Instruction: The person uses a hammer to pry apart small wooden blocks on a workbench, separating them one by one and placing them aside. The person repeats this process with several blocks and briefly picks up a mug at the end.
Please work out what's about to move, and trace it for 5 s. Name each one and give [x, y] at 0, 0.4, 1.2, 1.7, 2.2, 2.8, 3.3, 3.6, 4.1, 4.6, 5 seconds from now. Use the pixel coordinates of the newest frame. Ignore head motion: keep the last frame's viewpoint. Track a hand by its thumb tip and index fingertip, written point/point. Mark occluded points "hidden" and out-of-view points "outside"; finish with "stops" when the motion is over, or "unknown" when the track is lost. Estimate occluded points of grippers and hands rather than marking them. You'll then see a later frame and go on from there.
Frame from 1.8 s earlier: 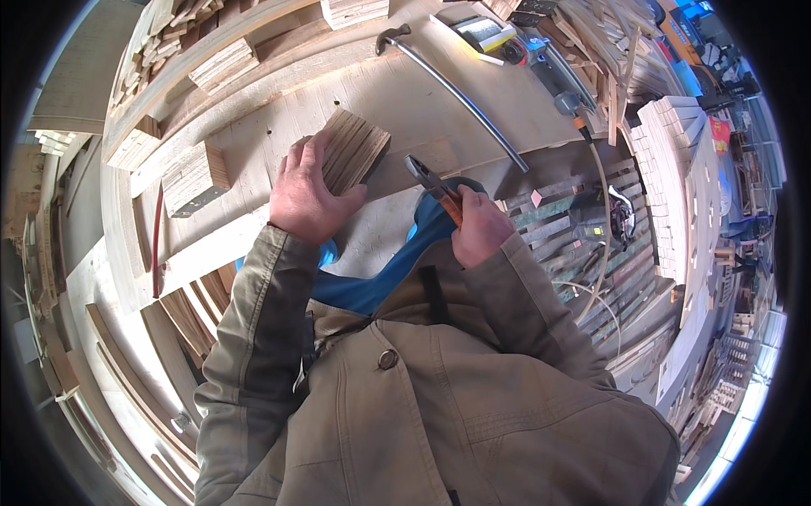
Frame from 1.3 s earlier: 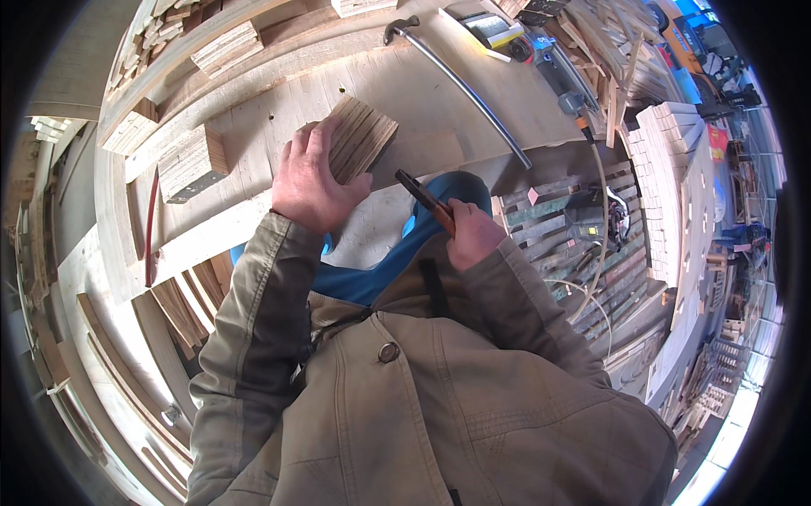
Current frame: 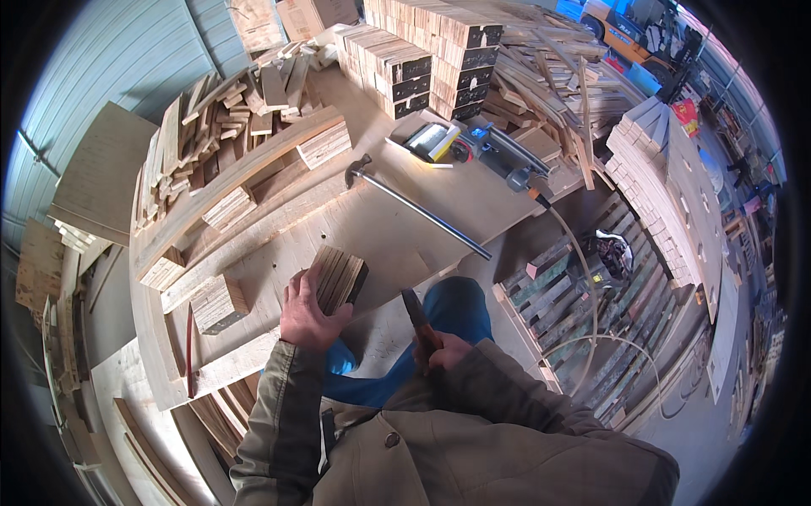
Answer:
layered wooden block with black face: [336, 280] [335, 278] [334, 248] [349, 64] [349, 11] [356, 12] [358, 15] [350, 18] [349, 20] stops
orange-handled pliers: [422, 328] [445, 325] [441, 318] [449, 323] [465, 335] hidden hidden hidden hidden [460, 324] [455, 317]
left hand: [345, 310]/[316, 265] [339, 301]/[312, 262] [331, 277]/[307, 225] [329, 97]/[327, 49] [334, 30]/outside [343, 29]/outside [344, 29]/[340, 0] [334, 33]/[322, 13] [331, 33]/[325, 18] [318, 34]/[307, 17] [220, 97]/[216, 80]
right hand: [429, 365]/[415, 345] [449, 362]/[431, 341] [449, 355]/[426, 336] [463, 360]/[432, 342] [478, 353]/[448, 336] [477, 321]/[447, 309] [478, 316]/[448, 305] [479, 320]/[449, 309] [479, 320]/[449, 309] [477, 328]/[446, 314] [468, 341]/[440, 325]

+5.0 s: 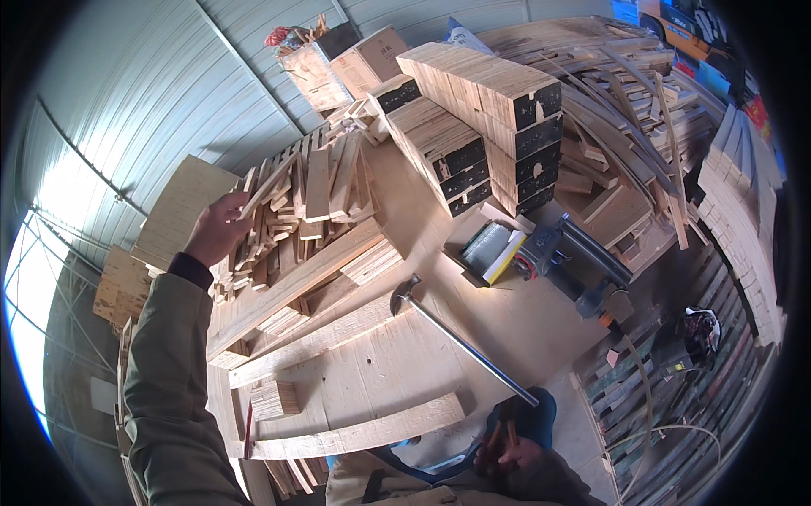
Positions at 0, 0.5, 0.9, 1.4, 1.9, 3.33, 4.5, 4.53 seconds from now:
layered wooden block with black face: [274, 400] [274, 400] [274, 400] [274, 400] [280, 396] [331, 357] [341, 364] [342, 364]
orange-handled pliers: [502, 436] [483, 430] [491, 424] [498, 424] [495, 431] [479, 428] [491, 428] [491, 428]
left hand: [249, 222]/[245, 198] [202, 383]/[191, 359] [230, 417]/[221, 400] [263, 429]/[246, 405] [284, 411]/[261, 370] [312, 348]/[308, 337] [312, 351]/[315, 352] [313, 351]/[315, 351]
right hand: [507, 462]/[485, 441] [486, 454]/[468, 436] [494, 449]/[478, 431] [498, 450]/[485, 430] [495, 458]/[485, 438] [470, 457]/[463, 437] [489, 462]/[478, 441] [489, 462]/[479, 441]

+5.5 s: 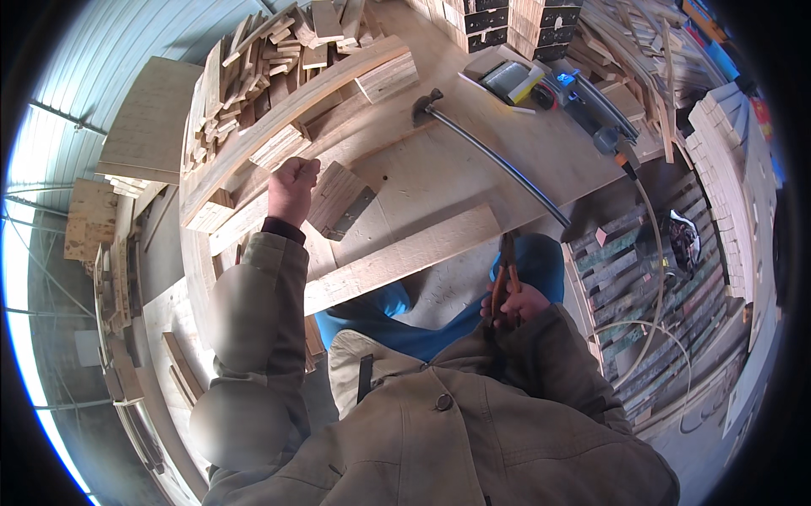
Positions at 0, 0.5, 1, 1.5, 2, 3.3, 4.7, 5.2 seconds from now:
layered wooden block with black face: [340, 201] [338, 201] [338, 202] [341, 202] [345, 204] [344, 206] [348, 204] [343, 183]
left hand: [317, 165]/[316, 168] [318, 179]/[316, 180] [315, 176]/[314, 180] [314, 173]/[310, 178] [323, 176]/[318, 180] [337, 178]/[332, 174] [345, 229]/[333, 170] [355, 212]/[336, 164]

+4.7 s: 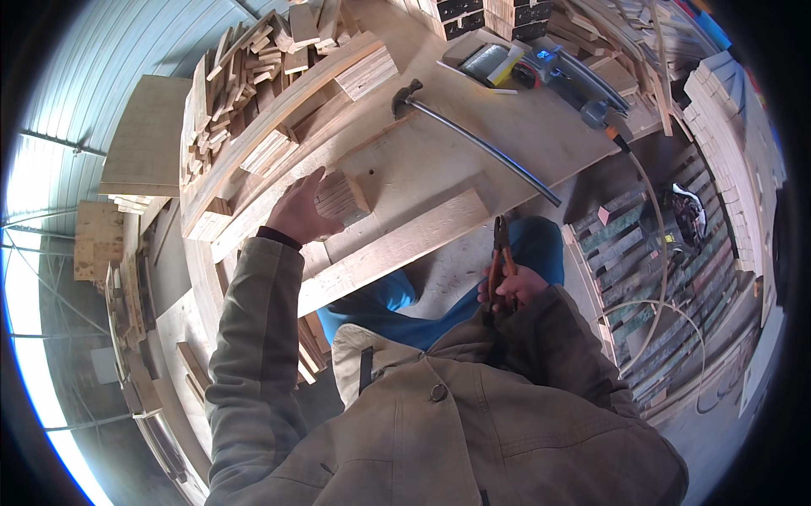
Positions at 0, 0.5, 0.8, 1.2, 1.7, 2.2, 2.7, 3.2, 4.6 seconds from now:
layered wooden block with black face: [338, 201] [331, 181] [347, 194] [346, 201] [366, 209] [392, 228] [394, 224] [405, 224] [421, 217]
orange-handled pliers: [501, 253] [499, 253] [499, 253] [501, 253] [501, 253] [501, 255] [502, 256] [497, 271] [467, 274]
left hand: [337, 226]/[321, 170] [345, 209]/[322, 164] [355, 216]/[327, 169] [340, 223]/[318, 186] [371, 233]/[345, 206] [386, 239]/[352, 201] [394, 256]/[361, 201] [406, 254]/[369, 208] [438, 216]/[403, 175]
right hand: [503, 292]/[486, 274] [502, 293]/[485, 273] [503, 292]/[486, 273] [503, 293]/[487, 274] [502, 292]/[486, 273] [502, 292]/[487, 274] [502, 292]/[488, 274] [501, 318]/[492, 289] [493, 302]/[486, 285]

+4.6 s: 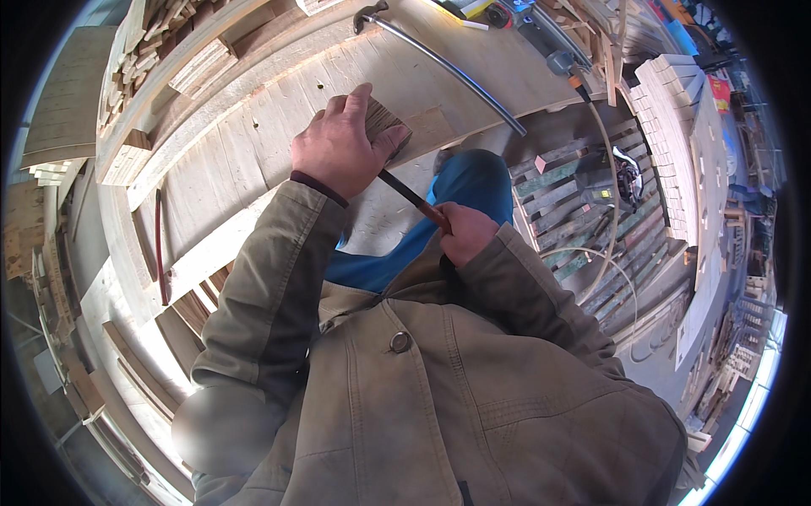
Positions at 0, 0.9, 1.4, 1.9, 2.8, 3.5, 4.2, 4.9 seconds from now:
orange-handled pliers: [418, 202] [422, 202] [422, 211] [407, 216] [387, 207] [412, 201] [411, 205] [387, 199]
left hand: [402, 130]/[363, 87] [393, 145]/[367, 83] [393, 158]/[372, 94] [390, 157]/[372, 94] [387, 147]/[360, 90] [381, 149]/[358, 94] [386, 145]/[356, 90] [390, 141]/[355, 87]
right hand: [448, 233]/[438, 215] [432, 232]/[442, 225] [424, 240]/[433, 236] [400, 248]/[411, 248] [367, 243]/[376, 247] [423, 233]/[434, 221] [405, 237]/[406, 237] [361, 215]/[363, 225]

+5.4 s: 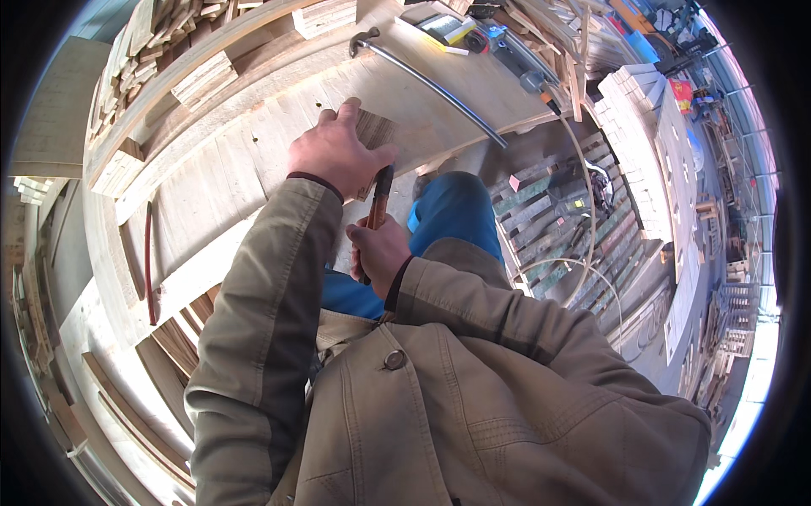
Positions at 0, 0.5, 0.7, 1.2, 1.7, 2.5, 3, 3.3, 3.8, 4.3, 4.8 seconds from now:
orange-handled pliers: [379, 209] [391, 201] [389, 206] [408, 212] [407, 215] [414, 212] [447, 156] [448, 119] [434, 120] [445, 103] [426, 83]
right hand: [347, 228]/[356, 228] [378, 244]/[380, 234] [379, 252]/[382, 241] [415, 245]/[412, 233] [424, 249]/[417, 227] [431, 240]/[423, 216] [453, 187]/[457, 163] [454, 146]/[465, 123] [447, 148]/[452, 130] [464, 127]/[466, 116] [426, 102]/[413, 90]

